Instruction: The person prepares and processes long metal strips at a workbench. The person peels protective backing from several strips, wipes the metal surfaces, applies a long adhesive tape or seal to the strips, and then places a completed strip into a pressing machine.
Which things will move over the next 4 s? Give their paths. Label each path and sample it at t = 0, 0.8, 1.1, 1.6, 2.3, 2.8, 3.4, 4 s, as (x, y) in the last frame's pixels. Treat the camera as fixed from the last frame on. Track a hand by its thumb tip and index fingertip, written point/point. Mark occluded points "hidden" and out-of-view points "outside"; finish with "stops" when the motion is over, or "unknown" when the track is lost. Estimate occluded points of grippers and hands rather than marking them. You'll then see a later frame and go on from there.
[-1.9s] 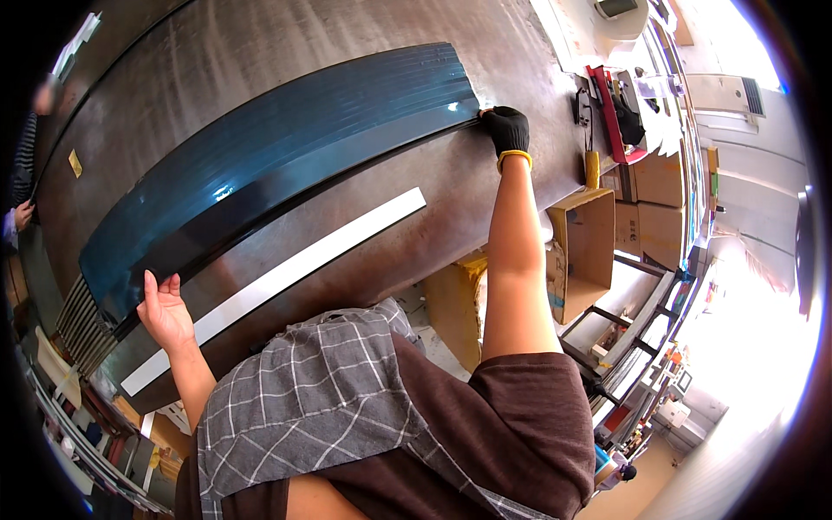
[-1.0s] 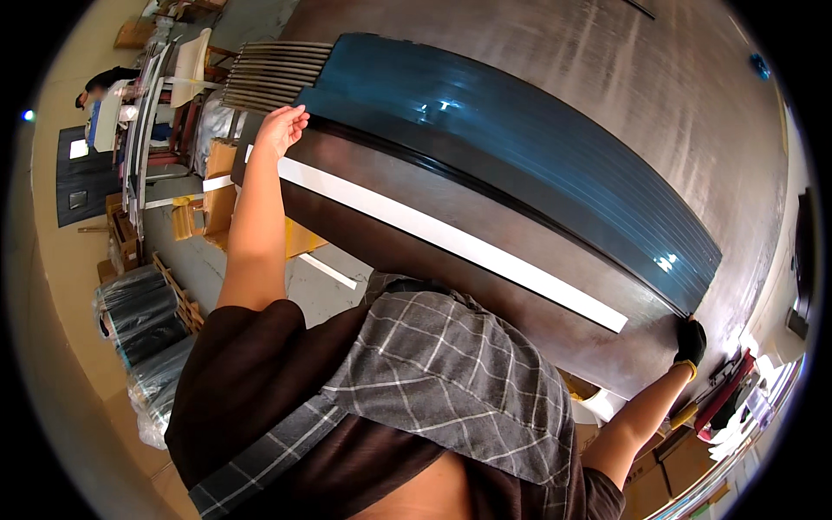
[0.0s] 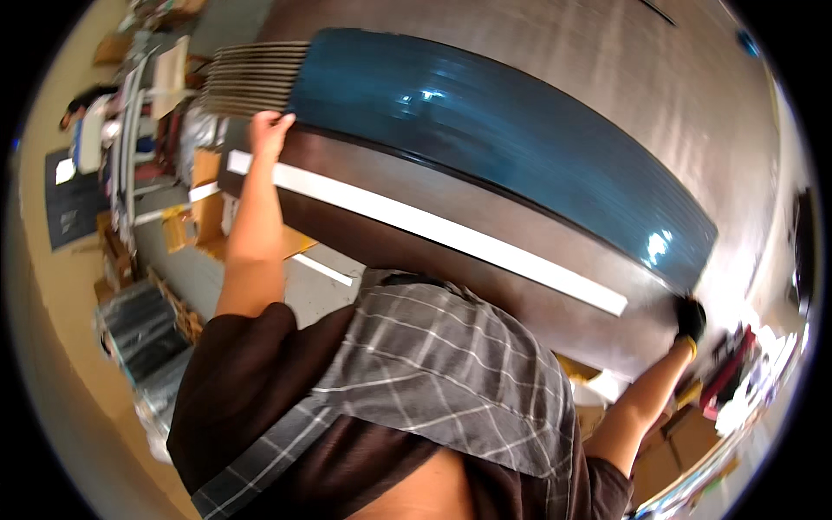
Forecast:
long dark tapered strip: hidden hidden hidden (610, 297) (425, 210) (357, 196) (344, 204) (337, 202)
white backing paper strip: (435, 230) (440, 222) (443, 222) (442, 225) (341, 188) (266, 179) (214, 185) (187, 196)
left hand: (287, 123)/(275, 124) (538, 302)/(571, 291) (539, 303)/(573, 290) (547, 293)/(578, 292) (228, 199)/(232, 201) (198, 217)/(194, 209) (213, 192)/(212, 188) (230, 163)/(235, 153)
right hand: (691, 294)/(692, 291) (605, 307)/(611, 305) (604, 304)/(612, 297) (556, 307)/(559, 306) (574, 281)/(599, 285) (377, 215)/(386, 201) (312, 211)/(310, 184) (310, 212)/(310, 183)

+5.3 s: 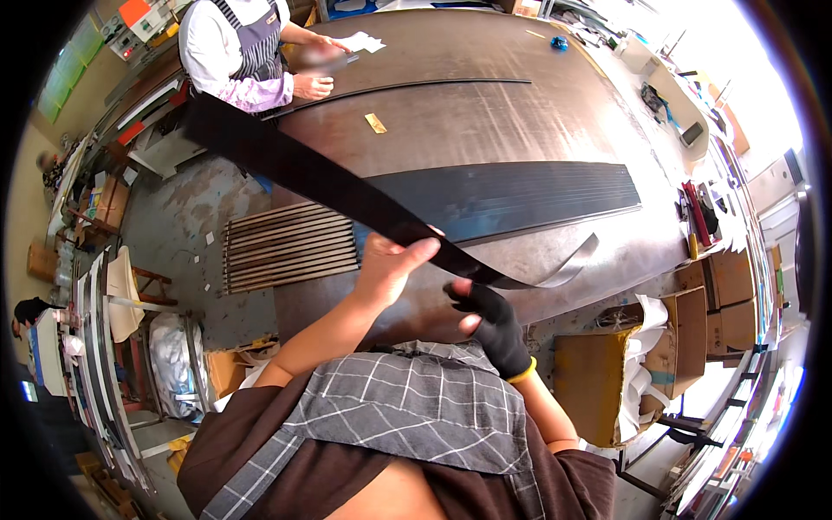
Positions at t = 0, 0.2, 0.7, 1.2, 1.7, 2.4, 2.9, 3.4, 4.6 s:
long dark tapered strip: (397, 221) (420, 246) (403, 268) (480, 248) (522, 235) (522, 226) (517, 235) (489, 241) (484, 245)
left hand: (431, 245)/(433, 239) (339, 244)/(341, 241) (285, 280)/(288, 283) (319, 256)/(323, 256) (399, 222)/(400, 223) (450, 214)/(451, 213) (435, 230)/(431, 227) (339, 267)/(337, 273) (291, 300)/(291, 308)
right hand: (474, 320)/(469, 286) (514, 268)/(497, 263) (530, 246)/(520, 249) (610, 231)/(606, 234) (639, 223)/(638, 225) (633, 212)/(633, 214) (633, 216)/(635, 219) (639, 216)/(641, 219) (642, 227)/(642, 229)

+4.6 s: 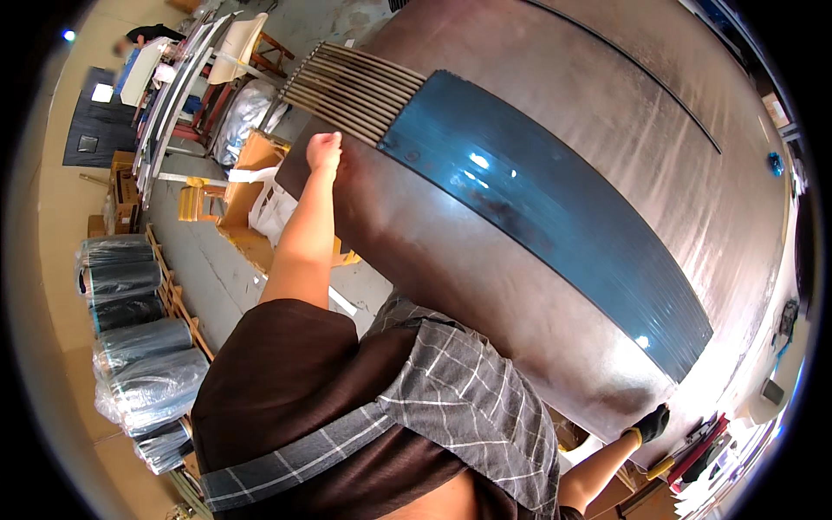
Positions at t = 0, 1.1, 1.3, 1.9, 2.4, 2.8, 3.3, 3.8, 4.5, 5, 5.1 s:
long dark tapered strip: (539, 240) (500, 275) (501, 273) (497, 277) (504, 281) (511, 299) (505, 280) (521, 274) (461, 265) (486, 268) (502, 281)
long thin metal rod: hidden (353, 181) (351, 181) (347, 180) (352, 185) (392, 210) (357, 184) (360, 181) (283, 158) (322, 165) (336, 175)
blue protective film strip: hidden (472, 262) (473, 261) (471, 263) (504, 287) (530, 312) (496, 277) (513, 277) (471, 273) (466, 257) (472, 264)
left hand: (335, 135)/(332, 141) (292, 128)/(295, 136) (296, 131)/(298, 139) (333, 173)/(328, 164) (327, 167)/(323, 159) (308, 162)/(308, 152) (335, 174)/(329, 160) (343, 172)/(337, 159) (249, 139)/(249, 128) (309, 160)/(305, 152) (324, 169)/(318, 161)
right hand: (664, 402)/(662, 402) (526, 298)/(499, 294) (505, 295)/(508, 316) (342, 206)/(379, 175) (521, 297)/(568, 312) (647, 396)/(659, 411) (496, 290)/(550, 285) (423, 212)/(478, 216) (642, 376)/(666, 390) (504, 289)/(553, 290) (407, 237)/(450, 218)

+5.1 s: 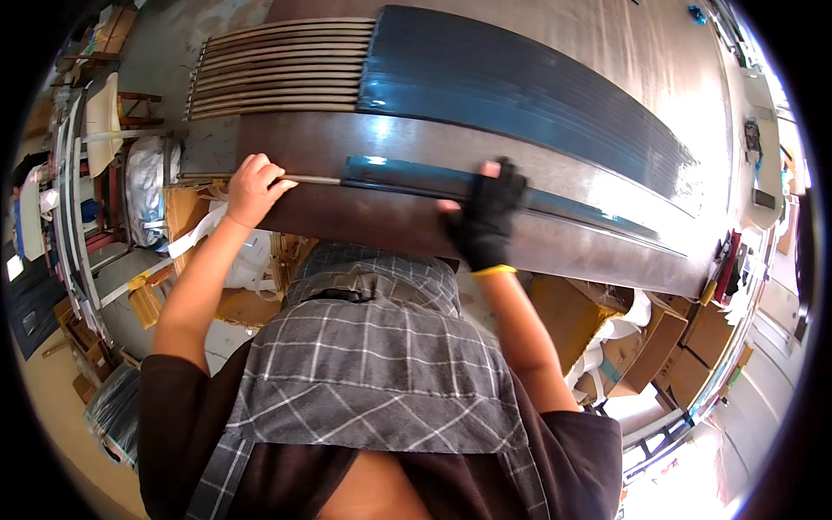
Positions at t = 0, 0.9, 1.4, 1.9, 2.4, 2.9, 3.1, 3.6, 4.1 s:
long dark tapered strip: (533, 201) (520, 194) (520, 194) (527, 197) (525, 200) (531, 194) (540, 119) (530, 31) (519, 24)
long thin metal rod: (320, 181) (343, 179) (343, 178) (343, 180) (334, 174) (313, 157) (307, 92) outside outside
blue protective film strip: (533, 201) (495, 193) (500, 194) (508, 198) (680, 392) (589, 266) (587, 260) (577, 246) (534, 199)
left hand: (291, 183)/(279, 177) (310, 182)/(294, 176) (311, 181)/(295, 175) (310, 182)/(293, 176) (269, 177)/(252, 163) (219, 158)/(189, 154) (211, 104)/(183, 106) (254, 14)/(233, 19) (361, 92)/(394, 108)
right hand: (442, 207)/(495, 165) (377, 180)/(392, 173) (384, 176)/(396, 172) (381, 175)/(389, 174) (660, 473)/(664, 477) (568, 206)/(528, 226) (561, 120)/(533, 141) (510, 19)/(480, 30) (319, 78)/(309, 89)

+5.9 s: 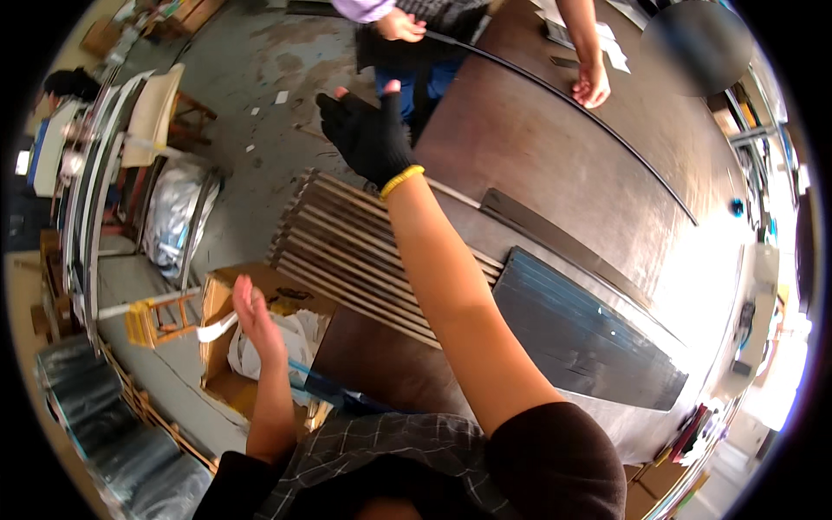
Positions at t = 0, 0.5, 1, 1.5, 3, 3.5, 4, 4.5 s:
long dark tapered strip: hidden hidden hidden hidden (544, 406) (554, 416) (573, 412) (559, 406)
long thin metal rod: (419, 338) (419, 338) (419, 338) (419, 338) (408, 375) (386, 360) (473, 431) (443, 403)
blue protective film strip: (331, 390) (351, 398) (304, 423) (300, 411) (377, 402) stops
blue protective film strip: hidden hidden hidden hidden (543, 423) (551, 406) (566, 406) (563, 411)
left hand: (253, 293)/(243, 277) (271, 372)/(261, 354) (265, 324)/(232, 275) (176, 322)/(210, 298) (355, 345)/(345, 338) (364, 350)/(358, 345) (310, 333)/(307, 324) (346, 343)/(334, 329)
right hand: (390, 84)/(335, 88) (448, 80)/(480, 77) (277, 163)/(216, 188) (224, 369)/(209, 322) (559, 405)/(588, 401) (389, 385)/(444, 361) (629, 415)/(645, 415) (606, 415)/(633, 412)

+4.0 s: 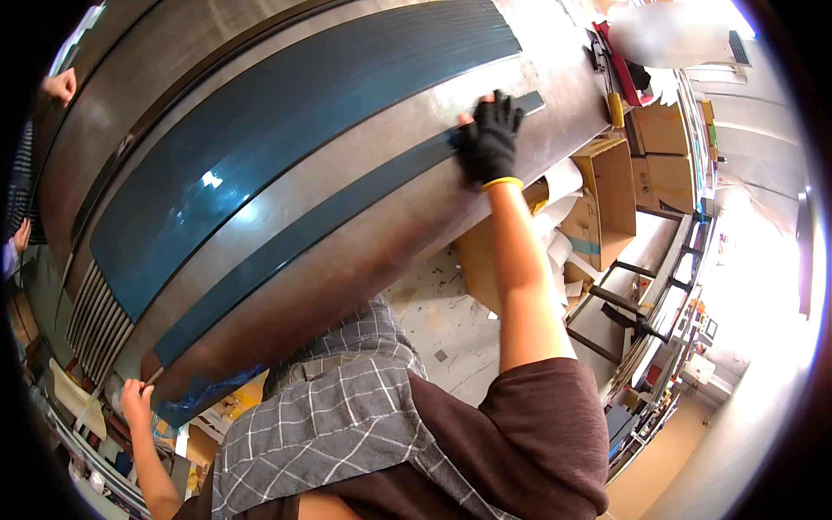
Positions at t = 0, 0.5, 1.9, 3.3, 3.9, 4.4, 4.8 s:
long dark tapered strip: (318, 214) (291, 233) (316, 223) (222, 297) stops
long thin metal rod: (155, 376) (145, 371) (144, 361) (164, 360) stops
blue protective film strip: (318, 214) (291, 233) (316, 223) (222, 297) (234, 288) (222, 296) (229, 256)
left hand: (148, 390)/(140, 388) (150, 377)/(137, 378) (147, 387)/(137, 388) (161, 365)/(150, 370) stops
right hand: (459, 118)/(491, 95) (405, 155)/(432, 113) (494, 96)/(525, 78) (180, 336)/(185, 324) (182, 328)/(186, 317) (181, 343)/(178, 333) (239, 222)/(245, 205)

